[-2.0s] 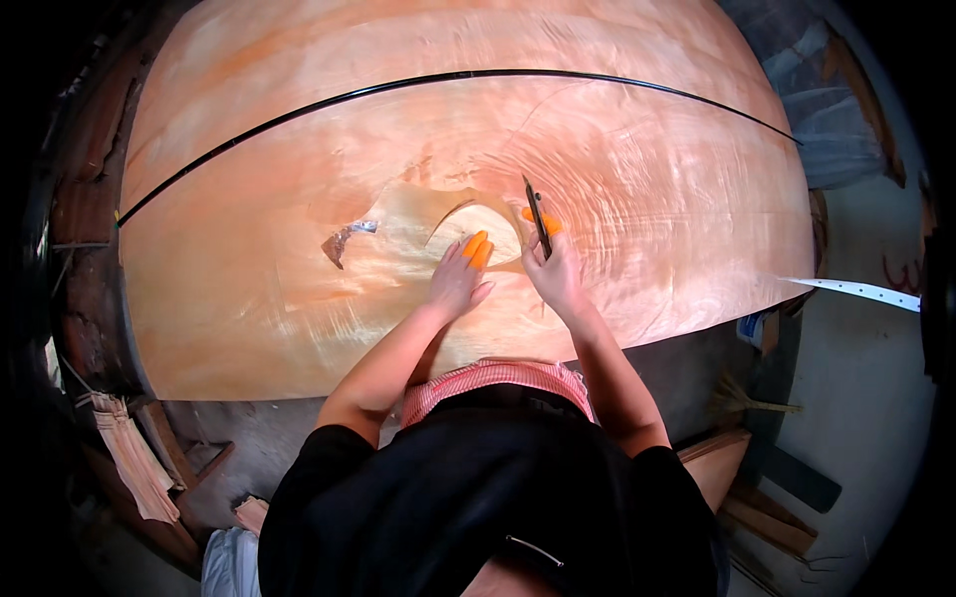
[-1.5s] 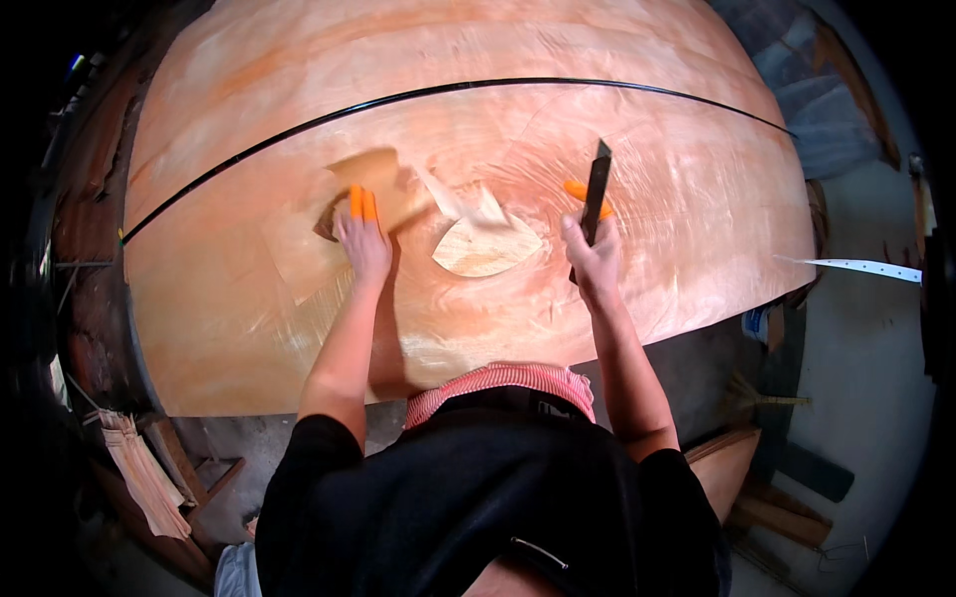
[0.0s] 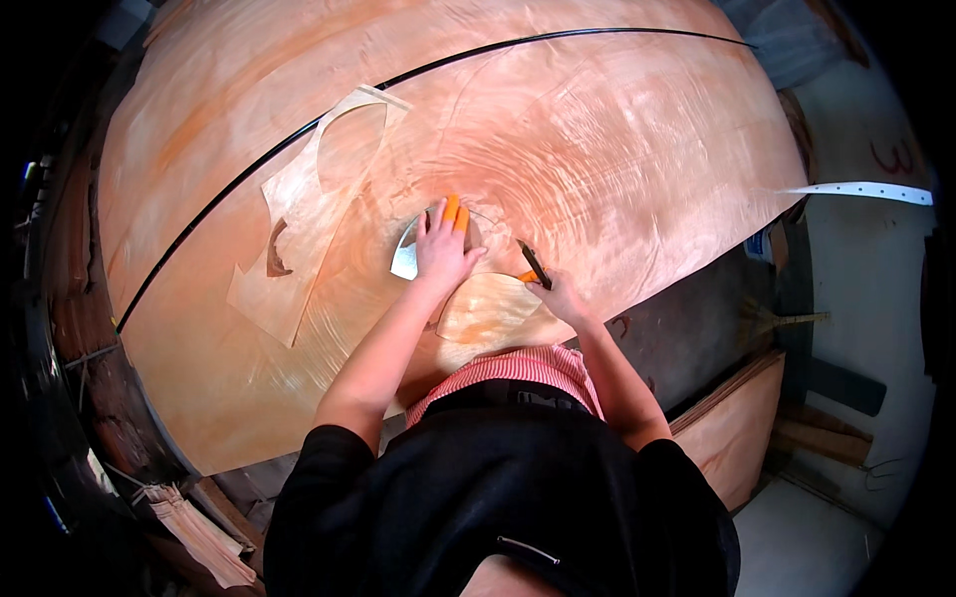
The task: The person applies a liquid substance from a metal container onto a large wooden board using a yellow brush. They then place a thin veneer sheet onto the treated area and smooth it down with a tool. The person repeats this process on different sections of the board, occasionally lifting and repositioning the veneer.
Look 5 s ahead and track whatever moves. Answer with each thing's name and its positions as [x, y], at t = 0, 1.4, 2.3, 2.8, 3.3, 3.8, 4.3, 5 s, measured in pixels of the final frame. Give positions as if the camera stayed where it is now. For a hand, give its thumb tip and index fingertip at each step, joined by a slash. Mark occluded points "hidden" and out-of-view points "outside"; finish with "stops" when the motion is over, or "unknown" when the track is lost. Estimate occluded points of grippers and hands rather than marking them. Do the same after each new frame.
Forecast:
black-handled knife: [535, 266] [490, 194] [490, 195] [486, 196] [767, 259] [856, 256] [872, 320] [878, 271]
leaf-shaped veneer patch: [488, 307] [441, 243] stops
white perforated tape strip: [863, 190] [863, 190] [863, 190] [863, 190] [863, 190] [862, 249] [868, 312] [866, 192]
left hand: [479, 244]/[464, 211] [416, 303]/[381, 273] [427, 308]/[403, 273] [422, 304]/[398, 272] unknown
right hand: [532, 286]/[531, 282] [487, 213]/[496, 215] [488, 213]/[499, 214] [485, 214]/[496, 214] [753, 245]/[752, 234] [861, 234]/[855, 203] [858, 301]/[859, 273] [868, 237]/[868, 223]

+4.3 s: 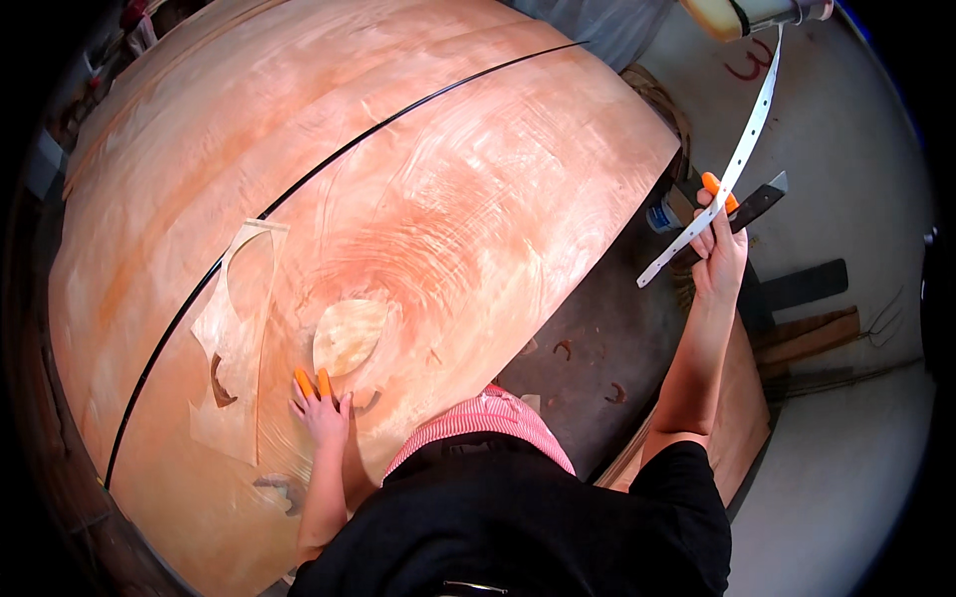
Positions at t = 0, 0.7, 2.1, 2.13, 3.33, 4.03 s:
black-handled knife: [747, 210] [735, 166] [474, 309] [465, 311] [428, 305] [399, 290]
white perforated tape strip: [714, 206] [686, 107] [456, 315] [450, 321] [412, 322] [389, 310]
left hand: [347, 397]/[322, 372] [347, 398]/[321, 373] [405, 352]/[379, 319] [406, 352]/[380, 319] [408, 346]/[393, 315] [383, 346]/[355, 321]
right hand: [722, 205]/[712, 181] [706, 145]/[705, 133] [463, 319]/[462, 320] [451, 318]/[451, 318] [425, 329]/[433, 325] [401, 308]/[406, 311]

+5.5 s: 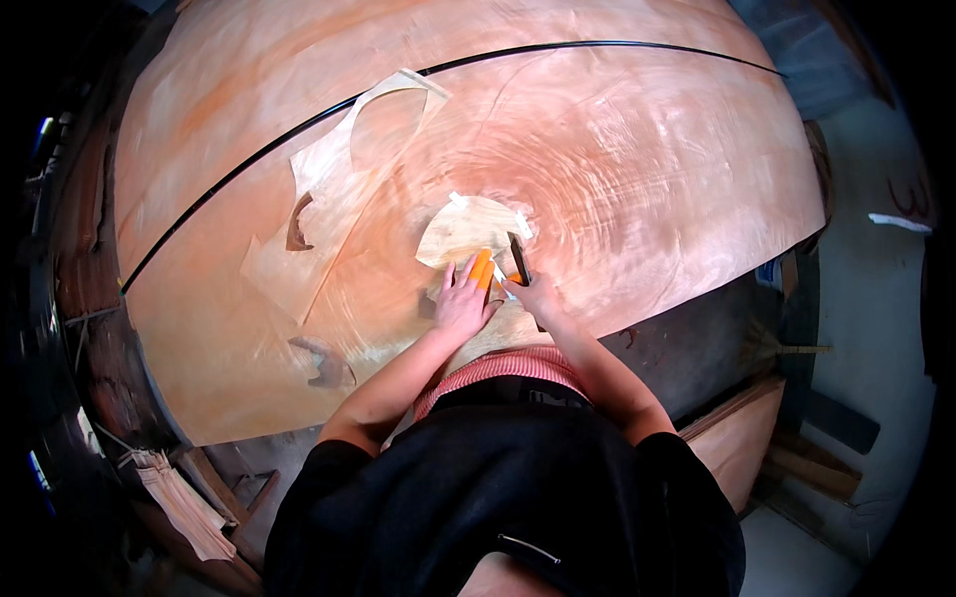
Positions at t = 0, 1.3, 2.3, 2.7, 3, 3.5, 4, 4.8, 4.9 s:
black-handled knife: [520, 263] [438, 242] [549, 283] [553, 326] [523, 350] [400, 492] [354, 530] [278, 458] [288, 449]
pale veneer offcut with holes: [336, 191] [336, 191] [336, 189] [365, 204] [369, 281] [419, 491] [359, 530] [277, 538] [274, 535]
white perforated tape strip: [500, 278] [428, 266] [424, 264] [424, 264] [424, 264] [424, 264] [424, 264] hidden hidden
left hand: [499, 305]/[489, 265] [446, 298]/[419, 261] [315, 281]/[305, 275] [318, 290]/[308, 280] [313, 362]/[312, 356] [392, 533]/[390, 533] [356, 558]/[348, 561] [287, 569]/[279, 567] [288, 570]/[281, 567]
right hand: [506, 283]/[508, 286] [441, 263]/[448, 256] [537, 294]/[532, 293] [543, 335]/[535, 333] [512, 366]/[510, 361] [414, 512]/[394, 488] [362, 542]/[366, 537] [277, 467]/[283, 466] [289, 458]/[293, 451]

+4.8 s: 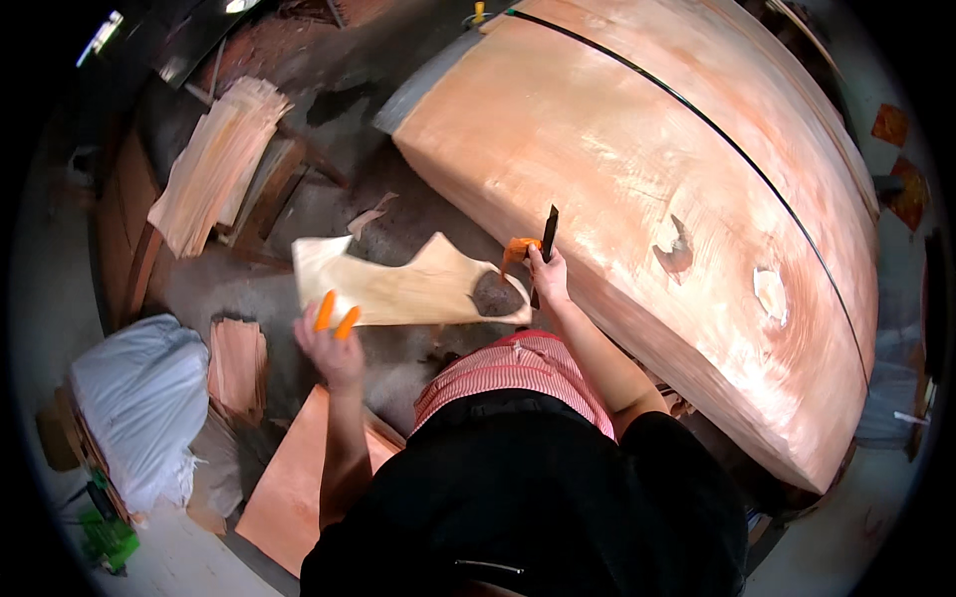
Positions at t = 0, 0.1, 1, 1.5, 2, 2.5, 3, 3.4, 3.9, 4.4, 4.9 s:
black-handled knife: [547, 243] [555, 252] [537, 245] [458, 154] [460, 95] [457, 100] [449, 94] [432, 89] [430, 82] stops
pale veneer offcut with holes: [411, 287] [397, 280] [372, 253] [253, 168] [206, 128] [236, 119] hidden hidden hidden hidden hidden
round metal bowl: hidden hidden hidden hidden hidden hidden [477, 24] [477, 24] [477, 24] [475, 24] [454, 25]
yellow brush: [480, 10] [480, 10] [480, 10] [480, 10] [480, 10] [480, 10] [480, 10] [480, 10] [480, 10] [472, 13] [440, 13]
left hand: [347, 326]/[353, 311] [328, 330]/[333, 316] [278, 277]/[275, 272] [192, 204]/[191, 204] [175, 182]/[175, 185] [205, 144]/[195, 141] [391, 55]/[395, 56] [476, 18]/[480, 14] [470, 11]/[469, 22] [460, 42]/[464, 44] [430, 43]/[435, 44]
right hand: [527, 247]/[529, 253] [544, 256]/[547, 258] [535, 250]/[529, 246] [464, 147]/[465, 153] [469, 96]/[478, 80] [471, 104]/[475, 85] [455, 96]/[470, 87] [445, 95]/[460, 84] [436, 91]/[455, 81] stops

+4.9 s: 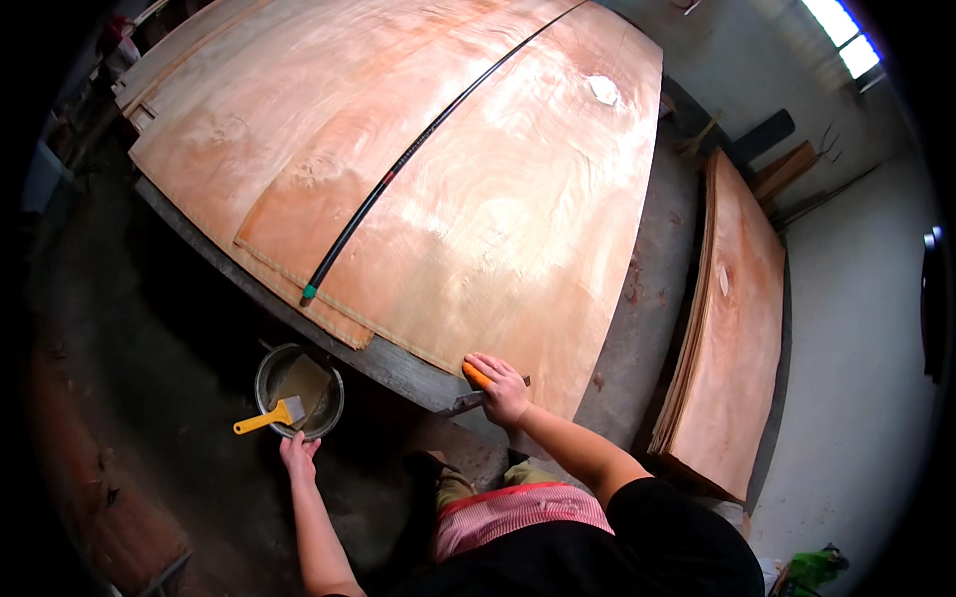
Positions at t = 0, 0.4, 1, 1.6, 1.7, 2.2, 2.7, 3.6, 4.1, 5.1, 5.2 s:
black-handled knife: [471, 401] [470, 396] [655, 397] [708, 348] [715, 348] [724, 273] [724, 210] [702, 196] [699, 187] [689, 172] [693, 169]
round metal bowl: [299, 391] [328, 480] [568, 384] [675, 204] [678, 183] [665, 116] [625, 74] [617, 61] stops
yellow brush: [270, 418] [298, 513] [546, 415] [672, 195] [675, 172] [664, 107] [623, 67] [619, 52] [612, 60] [620, 42] [626, 35]
left hand: [301, 432]/[298, 423] [318, 514]/[312, 503] [503, 441]/[501, 430] [639, 229]/[637, 229] [646, 206]/[644, 207] [645, 131]/[644, 133] [611, 90]/[610, 92] [606, 74]/[606, 80] [588, 63]/[578, 64] [601, 43]/[601, 47] [609, 36]/[609, 40]
right hand: [485, 389]/[470, 366] [479, 386]/[465, 364] [660, 406]/[652, 397] [709, 353]/[704, 351] [714, 358]/[710, 355] [719, 294]/[715, 292] [724, 213]/[718, 210] [703, 199]/[700, 201] [701, 190]/[696, 191] [693, 176]/[687, 174] [696, 173]/[690, 171]

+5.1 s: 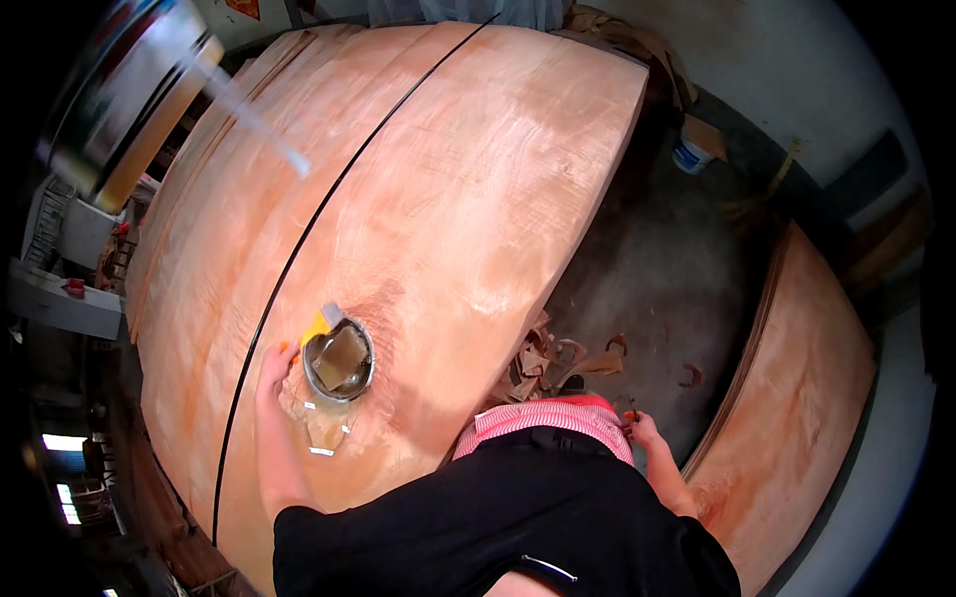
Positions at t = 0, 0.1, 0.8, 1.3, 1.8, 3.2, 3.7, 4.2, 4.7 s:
black-handled knife: [632, 413] [645, 403] [685, 326] [668, 272] [667, 248] [662, 235] [666, 265] [666, 225] [683, 207]
yellow brush: [315, 328] [329, 292] [483, 143] [414, 242] [354, 323] [346, 394] [357, 256] [526, 66] [536, 74]
left hand: [297, 342]/[296, 355] [310, 309]/[311, 322] [462, 148]/[455, 156] [397, 251]/[387, 261] [339, 323]/[337, 331] [349, 420]/[351, 433] [348, 280]/[354, 284] [511, 70]/[514, 78] [525, 73]/[517, 81]
right hand: [633, 425]/[626, 417] [644, 417]/[637, 408] [684, 337]/[676, 331] [669, 280]/[663, 280] [670, 257]/[664, 258] [660, 242]/[658, 246] [667, 264]/[662, 267] [670, 227]/[667, 229] [688, 209]/[682, 211]

